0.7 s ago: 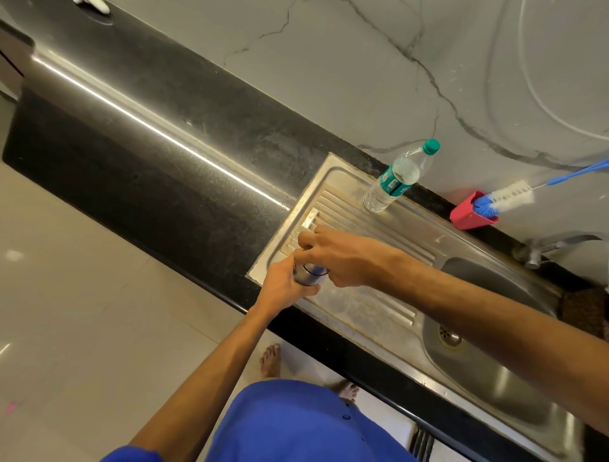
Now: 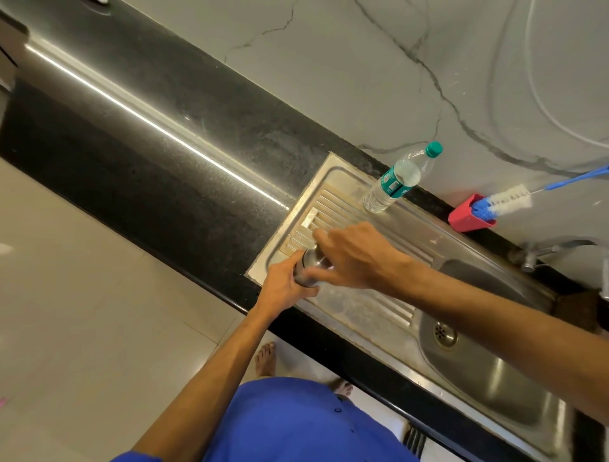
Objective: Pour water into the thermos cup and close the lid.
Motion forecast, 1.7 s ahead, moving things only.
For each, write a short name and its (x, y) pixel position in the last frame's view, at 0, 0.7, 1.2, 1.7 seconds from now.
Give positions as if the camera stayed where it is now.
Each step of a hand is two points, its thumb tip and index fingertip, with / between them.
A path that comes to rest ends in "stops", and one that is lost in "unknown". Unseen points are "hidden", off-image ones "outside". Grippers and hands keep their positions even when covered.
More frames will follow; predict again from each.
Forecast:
left hand: (321, 290)/(317, 264) (323, 286)/(317, 270) (324, 289)/(320, 276) (333, 276)/(323, 264)
right hand: (306, 264)/(320, 242) (311, 261)/(309, 257) (304, 263)/(312, 254) (302, 253)/(313, 246)

